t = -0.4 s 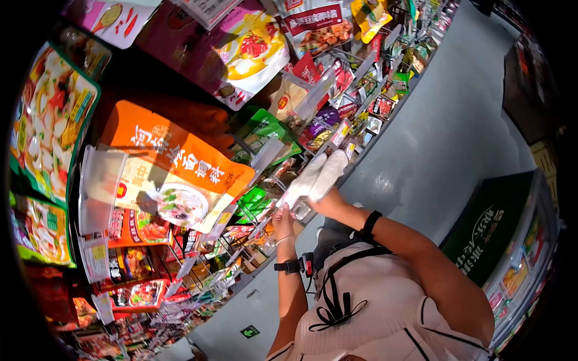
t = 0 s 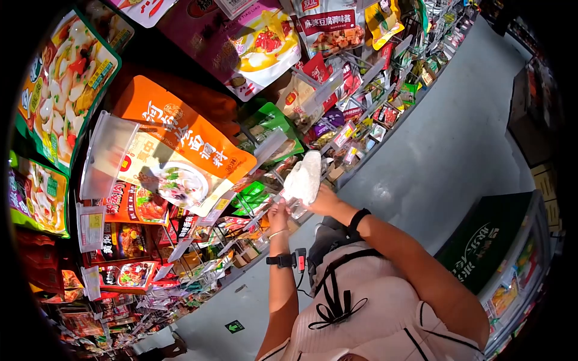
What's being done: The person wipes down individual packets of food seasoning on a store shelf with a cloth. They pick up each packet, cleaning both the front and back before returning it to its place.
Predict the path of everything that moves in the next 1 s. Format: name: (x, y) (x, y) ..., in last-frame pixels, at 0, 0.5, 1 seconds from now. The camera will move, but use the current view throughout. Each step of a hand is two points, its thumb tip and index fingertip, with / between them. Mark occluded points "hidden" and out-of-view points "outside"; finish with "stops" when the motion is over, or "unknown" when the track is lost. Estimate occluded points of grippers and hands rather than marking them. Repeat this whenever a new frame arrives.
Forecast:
white cloth: (303, 179) (337, 168) (370, 161)
left hand: (281, 199)/(285, 206) (307, 201)/(312, 208) (320, 167)/(322, 169)
right hand: (302, 202)/(299, 190) (358, 158)/(353, 160) (367, 164)/(364, 158)

